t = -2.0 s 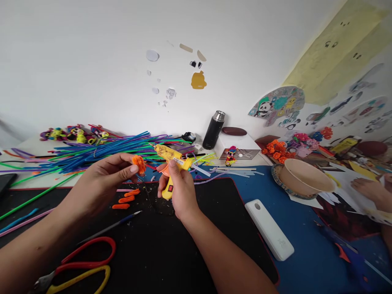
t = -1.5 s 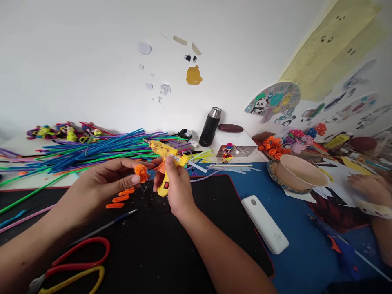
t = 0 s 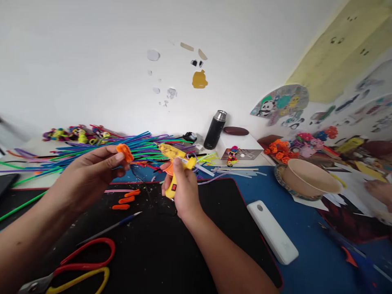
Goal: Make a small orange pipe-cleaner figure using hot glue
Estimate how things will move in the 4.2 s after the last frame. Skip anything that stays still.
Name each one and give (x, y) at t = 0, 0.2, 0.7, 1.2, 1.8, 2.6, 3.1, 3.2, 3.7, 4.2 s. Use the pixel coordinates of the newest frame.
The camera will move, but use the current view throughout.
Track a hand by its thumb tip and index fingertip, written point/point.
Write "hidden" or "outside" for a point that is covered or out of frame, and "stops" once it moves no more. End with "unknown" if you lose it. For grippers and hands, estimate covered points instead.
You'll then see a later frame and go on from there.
yellow hot glue gun: (176, 156) (171, 160) (165, 164) (160, 168) stops
left hand: (131, 157)/(128, 155) (134, 160)/(131, 158) (133, 159)/(131, 156) (132, 158)/(131, 156) (130, 158)/(129, 155) (127, 157)/(126, 155) (125, 155)/(123, 154) (124, 154)/(123, 154) (122, 153)/(119, 152) (123, 153)/(123, 154)
right hand: (179, 155)/(160, 170) (171, 160)/(154, 175) (163, 167)/(149, 186) (159, 171)/(148, 193) (160, 170)/(154, 193) (157, 171)/(152, 196) (156, 172)/(153, 196) (156, 172)/(152, 196) (156, 172)/(153, 197) (158, 170)/(155, 195)

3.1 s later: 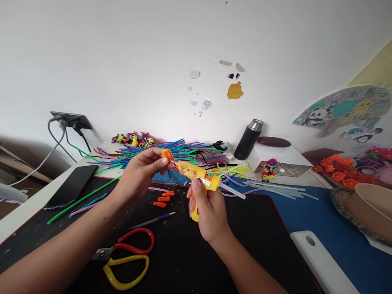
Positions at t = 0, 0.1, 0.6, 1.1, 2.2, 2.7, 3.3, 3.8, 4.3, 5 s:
right hand: (195, 177)/(188, 199) (195, 177)/(188, 199) (195, 177)/(189, 200) (197, 176)/(191, 199) (197, 175)/(191, 198) (195, 177)/(189, 199) (196, 177)/(187, 195) (197, 178)/(186, 192) (197, 176)/(188, 195) (199, 175)/(192, 197)

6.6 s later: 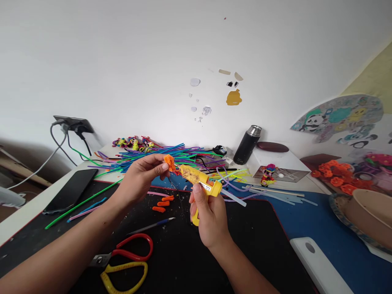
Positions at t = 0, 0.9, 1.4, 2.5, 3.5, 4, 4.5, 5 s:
yellow hot glue gun: (198, 177) (197, 178) (195, 180) (196, 178) (154, 224) (136, 243) stops
orange pipe-cleaner figure: (169, 163) (166, 160) (166, 159) (160, 153) (144, 142) (148, 146) (149, 147) (159, 154)
left hand: (171, 164)/(170, 164) (168, 163)/(167, 160) (168, 161)/(166, 159) (161, 154)/(159, 154) (146, 141)/(145, 146) (149, 146)/(150, 149) (150, 146)/(152, 149) (160, 153)/(160, 156)
right hand: (197, 182)/(191, 204) (196, 183)/(191, 204) (192, 185)/(189, 205) (194, 179)/(183, 195) (145, 238)/(155, 236) (141, 243)/(150, 230) (161, 210)/(162, 209) (165, 209)/(165, 211)

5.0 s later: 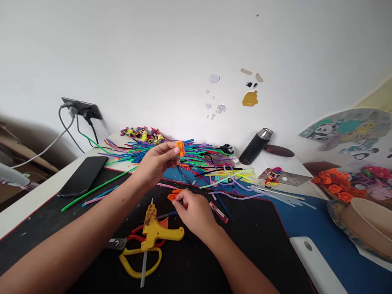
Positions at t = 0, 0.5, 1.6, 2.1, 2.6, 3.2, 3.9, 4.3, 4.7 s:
orange pipe-cleaner figure: (180, 149) (196, 170) (202, 175) (202, 175) (204, 176) (200, 173) (187, 157) (189, 160) (193, 167)
small folded orange pipe-cleaner piece: (172, 198) (204, 175) (204, 175) (203, 175) hidden hidden hidden hidden hidden
small folded orange pipe-cleaner piece: (173, 195) (173, 195) (173, 195) (173, 195) (173, 195) (173, 195) (173, 195) (172, 198) (189, 184)
left hand: (182, 148)/(179, 151) (200, 172)/(195, 170) (206, 179)/(201, 175) (206, 181)/(199, 177) (208, 180)/(202, 177) (203, 172)/(198, 172) (190, 155)/(186, 157) (192, 158)/(188, 160) (198, 166)/(192, 167)
right hand: (176, 201)/(176, 202) (206, 177)/(206, 182) (206, 179)/(205, 184) (204, 180)/(205, 186) (204, 180)/(205, 186) (206, 181)/(202, 186) (176, 196)/(175, 193) (176, 198)/(176, 196) (192, 188)/(193, 190)

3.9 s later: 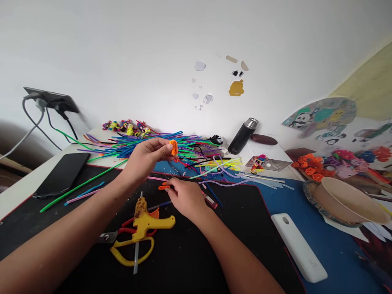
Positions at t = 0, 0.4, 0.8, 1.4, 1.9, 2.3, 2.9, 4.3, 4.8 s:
orange pipe-cleaner figure: (173, 148) (175, 151) (181, 158) (187, 166) (189, 167) (190, 166) (190, 167) (188, 167) (192, 178)
small folded orange pipe-cleaner piece: (163, 188) (162, 190) (178, 175) (191, 167) (190, 167) hidden hidden hidden hidden
left hand: (176, 146)/(173, 148) (179, 148)/(175, 151) (185, 157)/(180, 159) (192, 165)/(186, 165) (193, 170)/(186, 167) (197, 172)/(190, 168) (197, 171)/(189, 170) (191, 165)/(188, 165) (194, 173)/(189, 170)
right hand: (166, 188)/(166, 186) (166, 190)/(167, 188) (181, 179)/(182, 181) (195, 167)/(195, 172) (193, 169)/(194, 173) (191, 169)/(193, 174) (192, 169)/(194, 175) (200, 163)/(196, 171) (196, 166)/(192, 171)

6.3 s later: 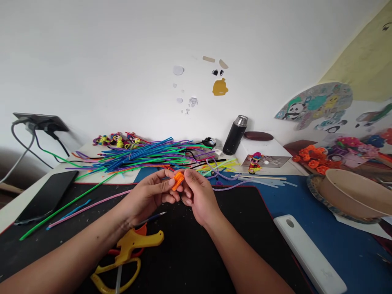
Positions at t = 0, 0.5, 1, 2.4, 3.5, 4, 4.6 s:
left hand: (178, 182)/(175, 182) (178, 180)/(177, 181) (177, 183)/(175, 183) (178, 178)/(175, 175) (180, 180)/(178, 178) (181, 183)/(176, 184) (179, 179)/(177, 172)

